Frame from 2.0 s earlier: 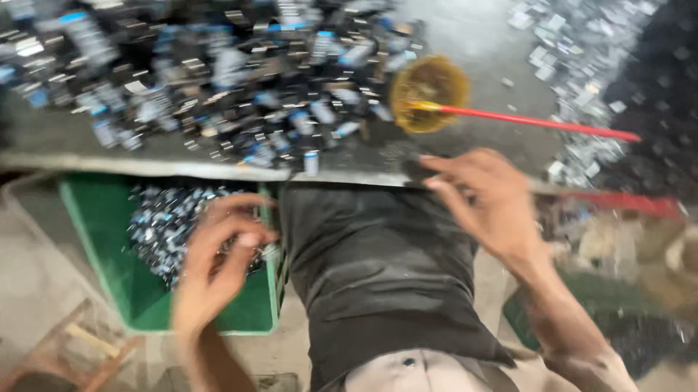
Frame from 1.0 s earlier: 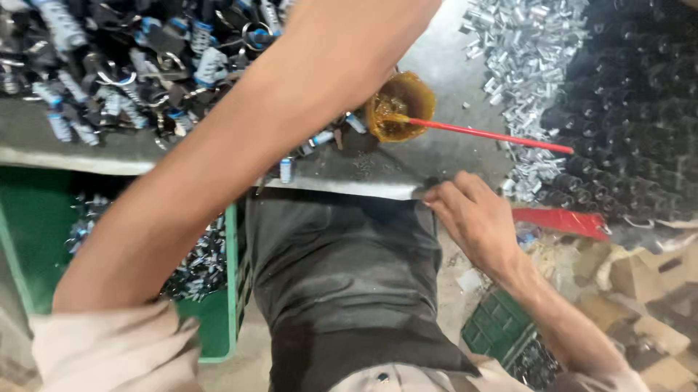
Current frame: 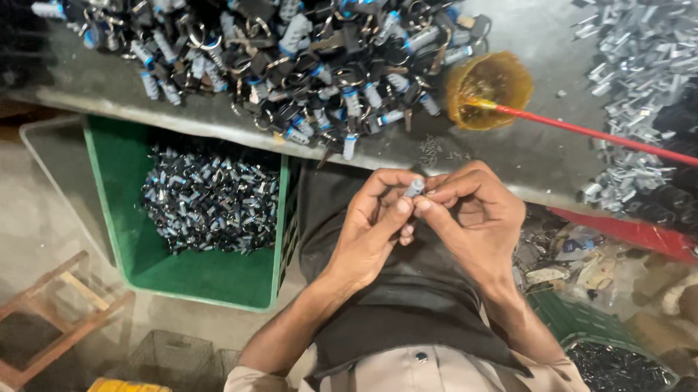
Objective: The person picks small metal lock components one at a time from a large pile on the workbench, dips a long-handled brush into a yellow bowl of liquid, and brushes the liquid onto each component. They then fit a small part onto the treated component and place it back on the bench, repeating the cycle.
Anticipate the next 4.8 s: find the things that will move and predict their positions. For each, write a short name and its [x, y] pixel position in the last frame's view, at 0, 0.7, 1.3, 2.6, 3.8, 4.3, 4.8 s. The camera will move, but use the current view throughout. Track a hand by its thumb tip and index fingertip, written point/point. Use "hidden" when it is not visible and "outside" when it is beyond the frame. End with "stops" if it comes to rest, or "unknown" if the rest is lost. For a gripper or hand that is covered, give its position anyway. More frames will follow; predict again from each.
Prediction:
long red-handled brush: [583, 131] [583, 131] [599, 149] [576, 132] [576, 132] [576, 132] [599, 147]
gray and blue lock cylinder with keys: [413, 191] [416, 206] [441, 120] hidden hidden hidden hidden
gray and blue lock cylinder with keys: hidden hidden hidden [345, 159] [418, 199] [421, 173] [443, 124]
left hand: [406, 201]/[413, 183] [405, 211]/[420, 197] [417, 135]/[432, 126] [361, 162]/[370, 148] [410, 209]/[424, 192] [405, 190]/[413, 173] [416, 139]/[432, 135]
right hand: [423, 202]/[436, 196] [426, 217]/[451, 201] [623, 146]/[612, 149] [463, 198]/[465, 192] [429, 208]/[443, 204] [549, 153]/[580, 124] [611, 148]/[605, 140]

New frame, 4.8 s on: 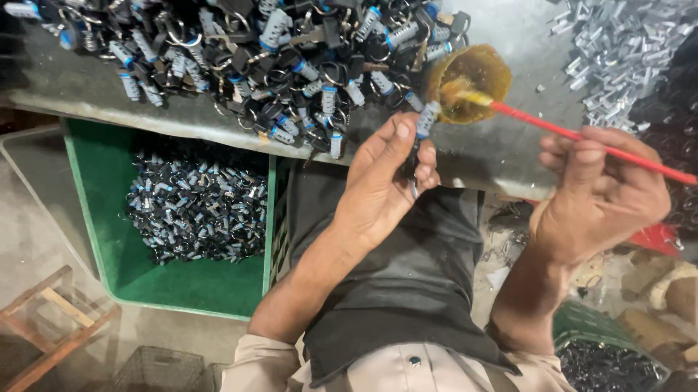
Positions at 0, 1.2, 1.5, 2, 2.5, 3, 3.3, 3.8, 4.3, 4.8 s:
long red-handled brush: [578, 137] [556, 126] [556, 126] [556, 126] [560, 124] [569, 130] [558, 124] stops
gray and blue lock cylinder with keys: [336, 145] [298, 138] [404, 179] [409, 192] [422, 157] [429, 131] [298, 227] hidden hidden hidden
left hand: [400, 135]/[417, 131] [308, 148]/[314, 144] [401, 189]/[411, 169] [403, 203]/[414, 186] [402, 169]/[407, 154] [403, 141]/[421, 132] [280, 230]/[299, 208] [415, 193]/[411, 181] [395, 189]/[393, 186] [379, 149]/[362, 140]
right hand: [590, 138]/[584, 131] [449, 195]/[450, 185] [428, 197]/[438, 191] [421, 202]/[433, 195] [562, 129]/[582, 121] [594, 142]/[590, 133] [476, 181]/[477, 154] [442, 196]/[445, 182] [411, 194]/[416, 184] [425, 170]/[437, 167]

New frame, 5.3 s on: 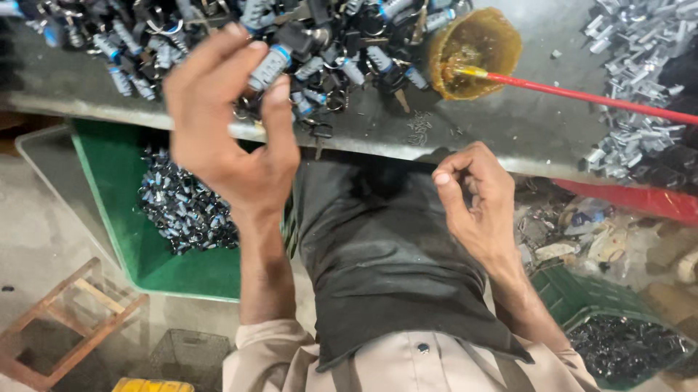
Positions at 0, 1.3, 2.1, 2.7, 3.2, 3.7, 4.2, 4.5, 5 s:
gray and blue lock cylinder with keys: [270, 68] [412, 139] hidden hidden hidden hidden hidden hidden hidden
gray and blue lock cylinder with keys: hidden hidden hidden hidden hidden [383, 173] [392, 173] [403, 178] [413, 185]
left hand: [279, 78]/[256, 55] [401, 154]/[404, 136] [243, 212]/[247, 197] [394, 24]/[379, 8] [392, 27]/outside [356, 162]/[388, 162] [384, 181]/[403, 167] [394, 186]/[417, 170] [407, 192]/[428, 169]
right hand: [439, 173]/[446, 172] [568, 116]/[597, 90] [416, 179]/[413, 141] [391, 176]/[398, 168] [436, 177]/[442, 180] [435, 182]/[446, 176] [410, 187]/[422, 183] [415, 192]/[426, 188] [425, 196]/[438, 188]

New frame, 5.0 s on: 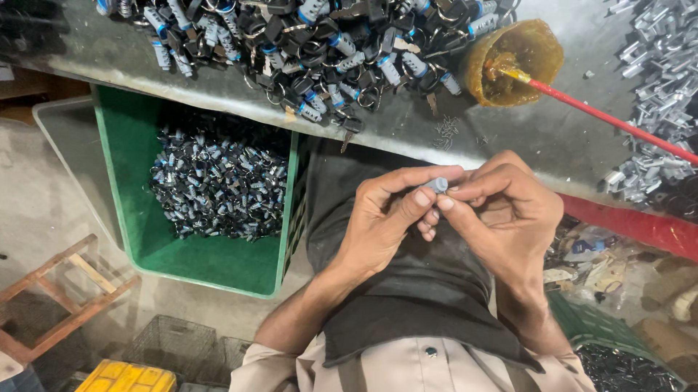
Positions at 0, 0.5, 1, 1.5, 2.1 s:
long red-handled brush: [605, 117] [605, 117] [630, 140] [616, 123] [616, 123]
gray and blue lock cylinder with keys: [436, 187] [456, 189] [467, 103] [343, 210] hidden
left hand: [431, 192]/[452, 173] [440, 192]/[464, 173] [441, 119]/[457, 113] [329, 208]/[346, 197] [373, 88]/[389, 66]
right hand: [447, 199]/[460, 192] [494, 187]/[530, 139] [647, 136]/[645, 132] [498, 167]/[500, 138] [462, 177]/[471, 143]

